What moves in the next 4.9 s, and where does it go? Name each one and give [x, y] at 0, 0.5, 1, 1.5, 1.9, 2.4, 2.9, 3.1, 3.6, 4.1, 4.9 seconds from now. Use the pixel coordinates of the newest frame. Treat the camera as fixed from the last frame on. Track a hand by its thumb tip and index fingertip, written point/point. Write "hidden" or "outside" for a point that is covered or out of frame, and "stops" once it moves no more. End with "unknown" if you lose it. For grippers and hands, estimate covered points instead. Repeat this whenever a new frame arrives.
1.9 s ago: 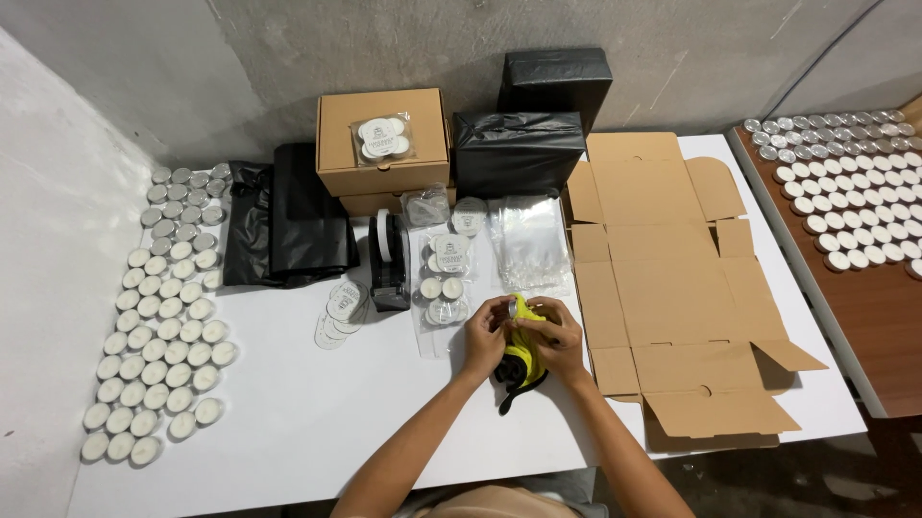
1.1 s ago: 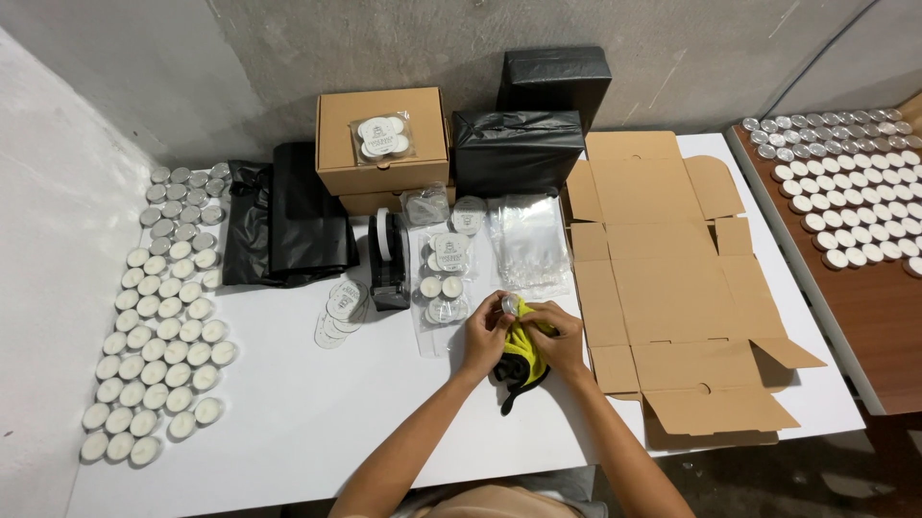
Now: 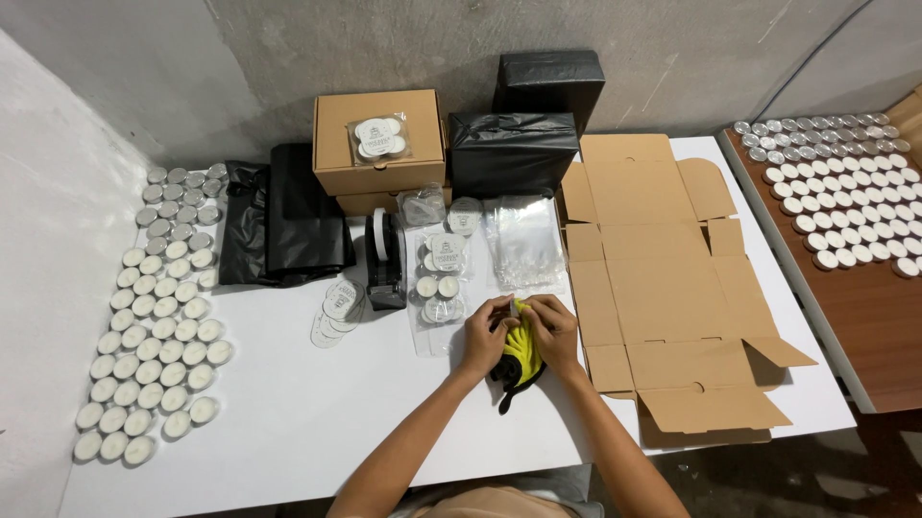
right hand: [525, 305]/[521, 300] [519, 311]/[514, 306] [528, 308]/[517, 305] [531, 301]/[523, 299] [522, 312]/[513, 307] [516, 318]/[523, 307] [517, 321]/[523, 314] [516, 322]/[521, 313] [516, 321]/[520, 316] [524, 307]/[524, 305] [513, 324]/[515, 316]

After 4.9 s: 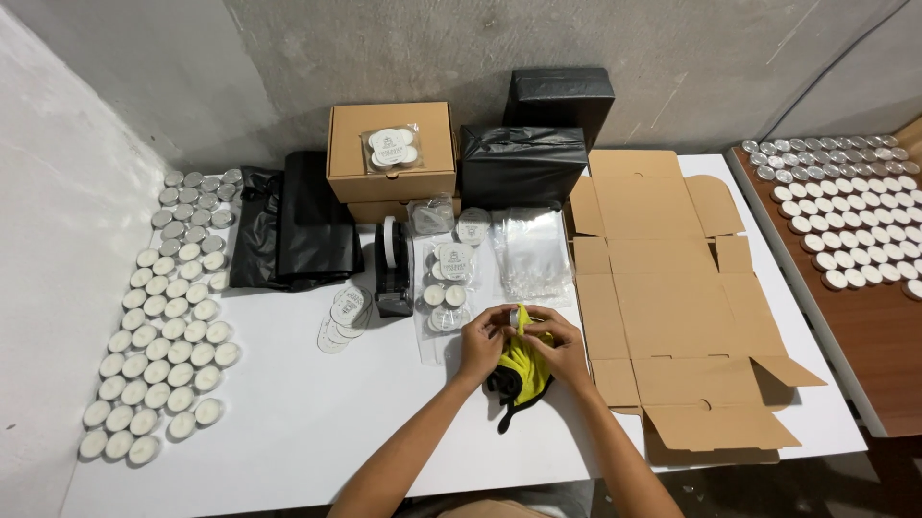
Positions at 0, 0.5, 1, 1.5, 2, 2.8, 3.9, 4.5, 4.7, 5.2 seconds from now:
right hand: [521, 335]/[524, 327] [522, 336]/[527, 312] [526, 330]/[531, 310] [536, 315]/[529, 311] [526, 327]/[519, 323] [530, 323]/[520, 317] [519, 335]/[516, 330] [536, 323]/[534, 312] [537, 318]/[528, 311] [536, 314]/[525, 310]

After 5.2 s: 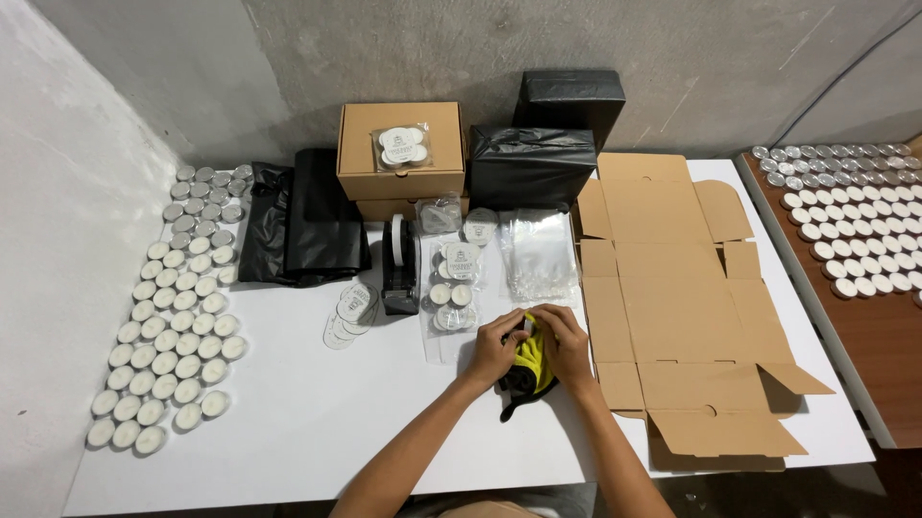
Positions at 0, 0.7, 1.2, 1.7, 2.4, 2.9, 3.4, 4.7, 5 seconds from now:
right hand: [542, 314]/[531, 310] [530, 336]/[531, 316] [542, 319]/[545, 308] [534, 326]/[532, 306] [536, 328]/[527, 319] [537, 321]/[533, 304] [533, 325]/[525, 318] [540, 319]/[536, 307] [532, 328]/[528, 319]

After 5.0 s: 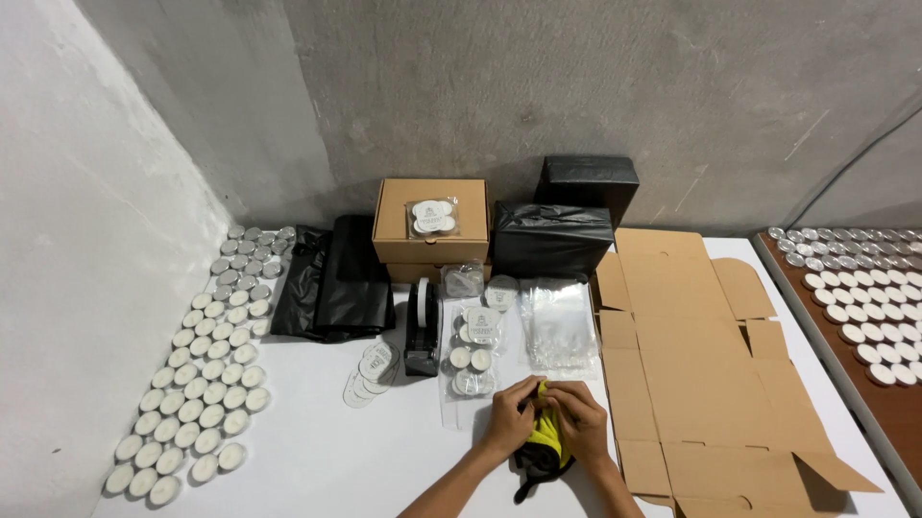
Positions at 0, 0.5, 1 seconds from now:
tealight candle in metal cup: [537, 394] [544, 392] [557, 390]
left hand: [534, 399]/[543, 373] [547, 398]/[544, 372] [556, 419]/[549, 404]
right hand: [551, 399]/[546, 390] [545, 410]/[549, 379] [551, 408]/[563, 382]

